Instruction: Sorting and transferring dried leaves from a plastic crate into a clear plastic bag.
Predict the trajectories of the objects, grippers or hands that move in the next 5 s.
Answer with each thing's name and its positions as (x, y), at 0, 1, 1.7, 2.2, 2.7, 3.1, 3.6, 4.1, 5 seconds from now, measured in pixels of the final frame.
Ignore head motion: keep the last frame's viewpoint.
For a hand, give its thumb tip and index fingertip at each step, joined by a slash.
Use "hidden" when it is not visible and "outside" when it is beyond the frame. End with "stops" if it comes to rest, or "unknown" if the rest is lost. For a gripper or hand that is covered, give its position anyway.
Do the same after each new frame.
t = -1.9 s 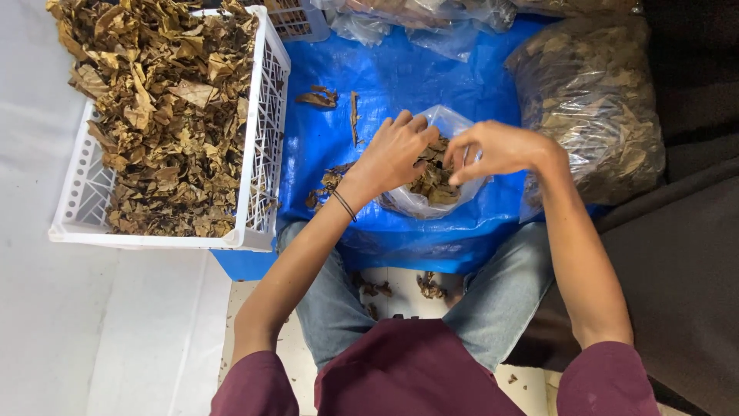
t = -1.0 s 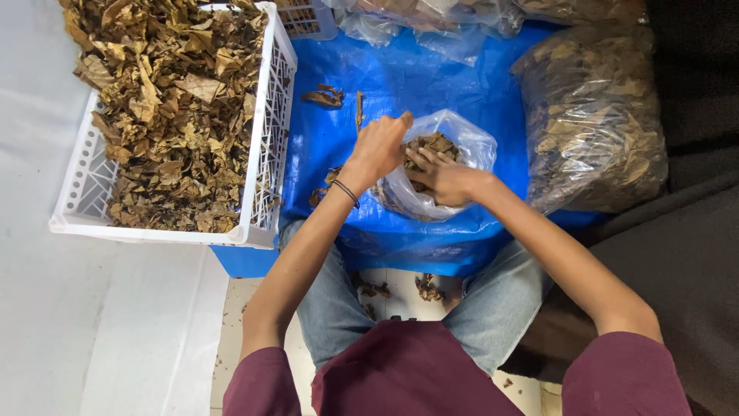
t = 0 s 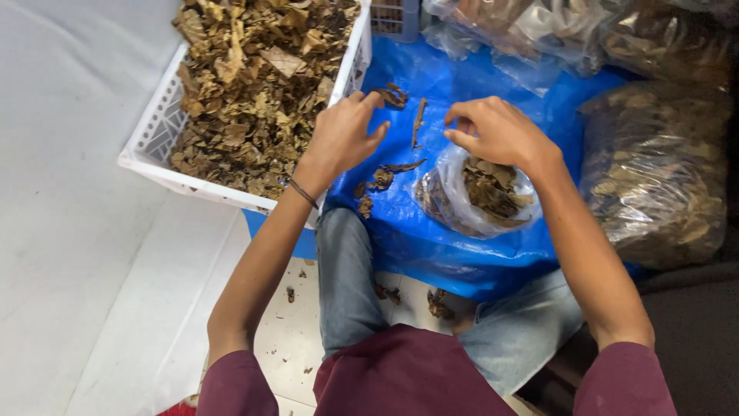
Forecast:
handful of dried leaves: hidden hidden (249, 156) (250, 157) (248, 152) (249, 140) (294, 105) (449, 115) (502, 160)
left hand: (385, 125)/(380, 107) (235, 187)/(232, 153) (234, 169)/(244, 154) (237, 190)/(246, 166) (233, 180)/(242, 173) (230, 164)/(233, 157) (275, 141)/(276, 123) (426, 140)/(436, 126) (467, 174)/(501, 149)
right hand: (456, 134)/(451, 128) (279, 169)/(259, 143) (277, 167)/(269, 158) (266, 159)/(255, 149) (262, 151)/(252, 140) (268, 142)/(257, 129) (318, 102)/(305, 81) (471, 117)/(468, 99) (510, 162)/(512, 135)

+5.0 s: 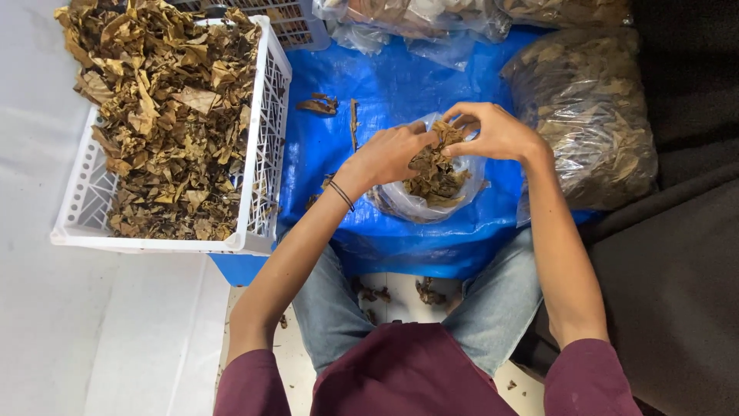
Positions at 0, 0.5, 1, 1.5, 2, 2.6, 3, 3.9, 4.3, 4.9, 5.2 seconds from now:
handful of dried leaves: (439, 148) (433, 162) hidden hidden hidden hidden hidden hidden hidden hidden hidden
left hand: (410, 170)/(436, 137) (409, 161)/(432, 130) (389, 158)/(394, 129) (393, 159)/(404, 132) (388, 157)/(399, 133) (397, 156)/(395, 130) (363, 141)/(349, 128) (178, 214)/(173, 201) (213, 251)/(206, 222) (225, 250)/(218, 209) (220, 246)/(222, 227)
right hand: (445, 150)/(442, 121) (446, 156)/(445, 136) (416, 196)/(416, 169) (403, 181)/(398, 168) (403, 180)/(400, 166) (396, 175)/(402, 160) (421, 166)/(415, 159) (191, 199)/(183, 198) (257, 234)/(249, 217) (245, 207)/(251, 212) (243, 207)/(243, 212)

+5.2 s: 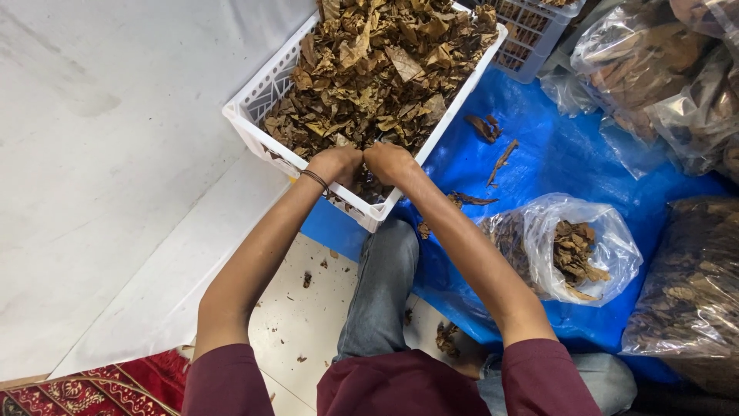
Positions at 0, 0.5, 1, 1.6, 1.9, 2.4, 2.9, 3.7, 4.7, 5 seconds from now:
handful of dried leaves: (363, 169) (371, 139) (441, 127) (623, 193) (653, 242) (640, 260) (622, 274) hidden hidden hidden
left hand: (344, 190)/(352, 173) (351, 162)/(361, 140) (404, 149)/(415, 116) (563, 200)/(592, 169) (607, 239)/(641, 214) (602, 250)/(616, 230) (583, 235)/(607, 208) (587, 219)/(603, 214) (587, 214)/(590, 217) (581, 214)/(587, 216)
right hand: (383, 169)/(378, 172) (396, 153)/(389, 148) (466, 136)/(469, 126) (646, 209)/(652, 194) (679, 255)/(681, 240) (672, 271)/(670, 259) (654, 266)/(648, 251) (570, 259)/(556, 244) (552, 274)/(554, 243) (539, 267)/(538, 249)

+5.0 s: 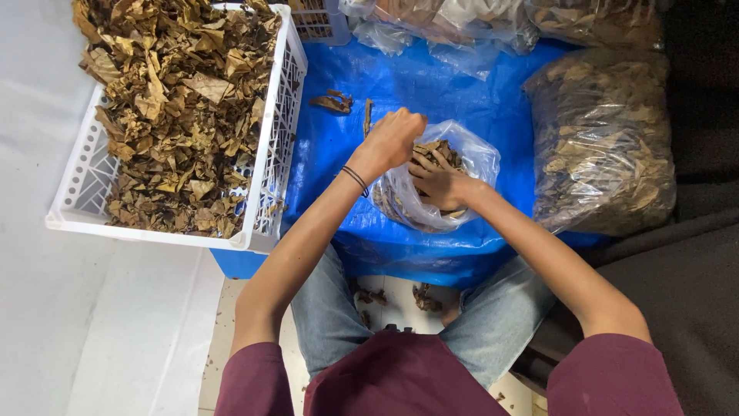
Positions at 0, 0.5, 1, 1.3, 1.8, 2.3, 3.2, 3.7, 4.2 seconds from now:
left hand: (404, 137)/(411, 136) (406, 140)/(419, 128) (397, 135)/(397, 120) (360, 128)/(355, 114) (218, 155)/(210, 145) (179, 219)/(159, 189) (180, 221)/(173, 192) (184, 224)/(182, 196) (186, 227)/(181, 190)
right hand: (419, 198)/(415, 182) (420, 198)/(413, 178) (424, 177)/(417, 158) (394, 151)/(395, 147) (236, 161)/(228, 160) (190, 200)/(174, 188) (206, 202)/(182, 182) (211, 200)/(183, 186) (218, 194)/(185, 181)

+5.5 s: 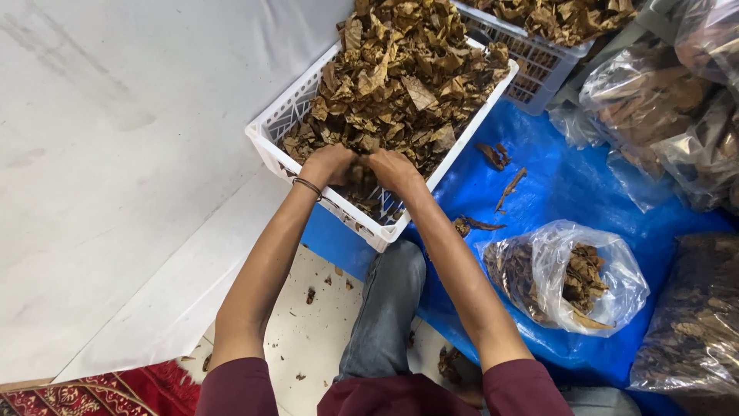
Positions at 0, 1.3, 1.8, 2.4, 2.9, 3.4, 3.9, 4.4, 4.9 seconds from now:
handful of dried leaves: (349, 172) (354, 155) (377, 147) (518, 165) (703, 271) (727, 324) (677, 318) (671, 312) (643, 307)
handful of dried leaves: (369, 172) (390, 151) (430, 147) (570, 173) (692, 286) (695, 332) (690, 329) (681, 315) (674, 300)
left hand: (340, 180)/(345, 169) (348, 164)/(353, 144) (366, 159)/(368, 133) (479, 170)/(498, 152) (634, 258)/(629, 244) (658, 303)/(655, 298) (624, 305)/(639, 285) (630, 297)/(642, 285) (606, 291)/(618, 281)
right hand: (380, 178)/(371, 168) (392, 166)/(389, 157) (428, 159)/(428, 151) (578, 197)/(577, 178) (687, 317)/(685, 297) (681, 358)/(670, 327) (682, 360)/(663, 316) (674, 336)/(660, 300) (655, 316)/(680, 286)

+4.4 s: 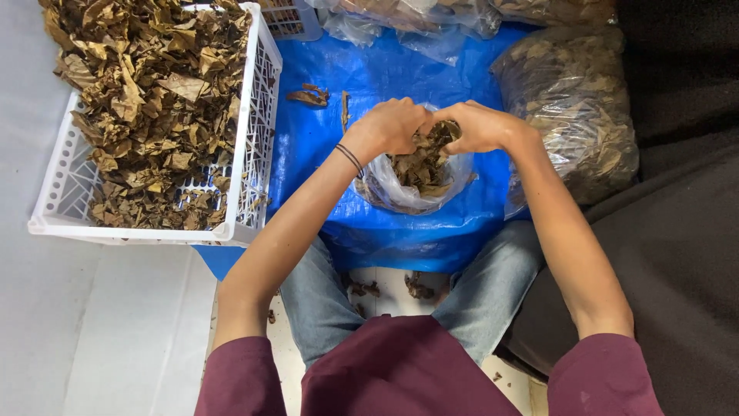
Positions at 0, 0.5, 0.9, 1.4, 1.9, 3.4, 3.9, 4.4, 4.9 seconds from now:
handful of dried leaves: (420, 139) (419, 147) (413, 164) hidden hidden hidden hidden hidden hidden
handful of dried leaves: (445, 133) (433, 124) (432, 144) (426, 160) hidden hidden hidden hidden hidden
left hand: (413, 146)/(419, 129) (409, 152)/(414, 137) (402, 143)/(406, 109) (390, 121)/(414, 97) (391, 126)/(404, 108) (390, 125)/(404, 113) (389, 122)/(397, 98) (383, 127)/(381, 119) (368, 157)/(368, 127)
right hand: (449, 153)/(428, 132) (433, 147)/(428, 111) (429, 165)/(421, 141) (453, 166)/(429, 137) (417, 159)/(414, 147) (396, 166)/(396, 148) (402, 170)/(399, 147) (397, 190)/(384, 160) (400, 186)/(378, 157)

